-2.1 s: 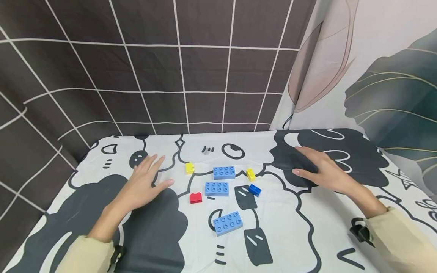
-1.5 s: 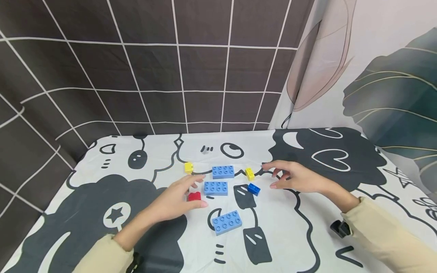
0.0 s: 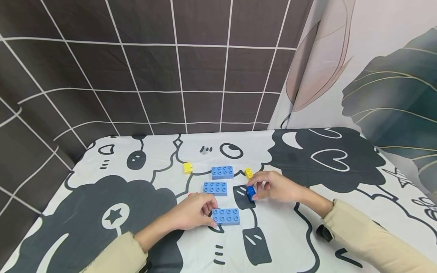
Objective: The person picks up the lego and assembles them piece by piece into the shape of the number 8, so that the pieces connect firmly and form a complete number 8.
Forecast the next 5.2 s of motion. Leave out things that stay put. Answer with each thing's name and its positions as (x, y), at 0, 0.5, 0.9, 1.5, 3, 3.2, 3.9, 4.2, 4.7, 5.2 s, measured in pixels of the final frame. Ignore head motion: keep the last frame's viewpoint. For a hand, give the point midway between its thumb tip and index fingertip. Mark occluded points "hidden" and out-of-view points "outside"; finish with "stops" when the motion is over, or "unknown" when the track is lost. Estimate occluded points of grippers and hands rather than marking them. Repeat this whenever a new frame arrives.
small dark blue brick: (251, 193) (238, 209) (237, 211) stops
small red brick: hidden hidden hidden hidden (196, 205) (196, 206) (200, 204) (209, 206) (213, 211) (214, 211)
left hand: (219, 219) (219, 218) (219, 218) (218, 219) (199, 204) (199, 208) (203, 206) (213, 208) (217, 213) (221, 215)
right hand: (253, 195) (239, 211) (237, 214) stops

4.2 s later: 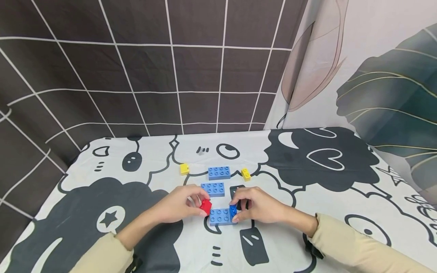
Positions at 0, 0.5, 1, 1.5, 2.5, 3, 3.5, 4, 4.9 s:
left hand: (210, 209) (214, 214) (218, 216) stops
right hand: (234, 216) (234, 217) (234, 216) (234, 217) (235, 215) (236, 191) (226, 188) (222, 190) (229, 193)

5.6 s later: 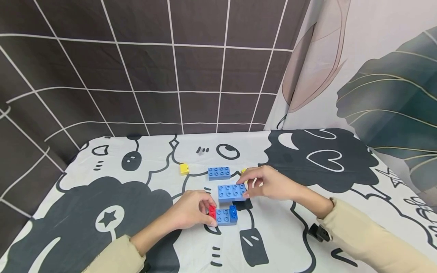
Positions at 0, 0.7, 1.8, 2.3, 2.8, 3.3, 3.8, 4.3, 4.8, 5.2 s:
light blue 2x4 brick: (232, 193) (225, 207) (224, 208) stops
right hand: (243, 193) (237, 207) (235, 209) (235, 213) (236, 212) (242, 199) (252, 180) stops

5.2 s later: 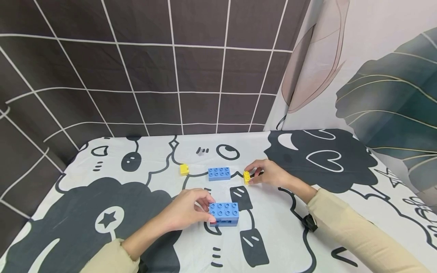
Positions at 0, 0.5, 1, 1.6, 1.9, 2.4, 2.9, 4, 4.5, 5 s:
small yellow brick: (247, 177) (247, 178) (246, 184) (238, 196) (237, 203) (236, 206) stops
left hand: (217, 214) (217, 214) (217, 214) (217, 214) (218, 214) (217, 214) (217, 214) (190, 170) stops
right hand: (251, 178) (251, 180) (250, 185) (242, 197) (241, 205) (238, 210) stops

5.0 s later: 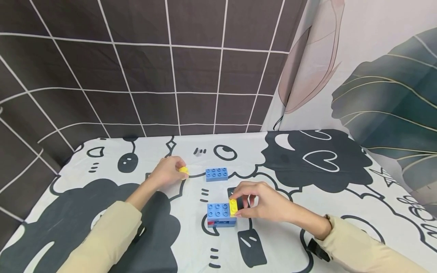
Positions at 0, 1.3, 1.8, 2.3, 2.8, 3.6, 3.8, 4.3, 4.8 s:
light blue 2x4 brick: (216, 174) (216, 174) (216, 174) (216, 174) (216, 174) (216, 174) (217, 174) (219, 176) (227, 179)
small yellow brick: (184, 171) (211, 208) (211, 208) (212, 208) (211, 212) stops
left hand: (187, 171) (214, 208) stops

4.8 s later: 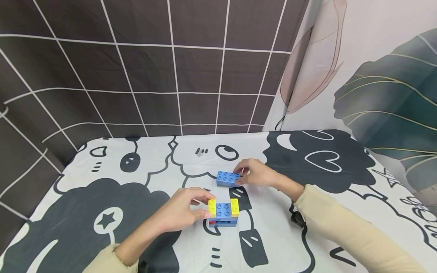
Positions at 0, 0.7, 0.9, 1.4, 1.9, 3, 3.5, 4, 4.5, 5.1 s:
light blue 2x4 brick: (229, 179) (231, 197) (227, 201) stops
right hand: (238, 180) (242, 198) (239, 203) stops

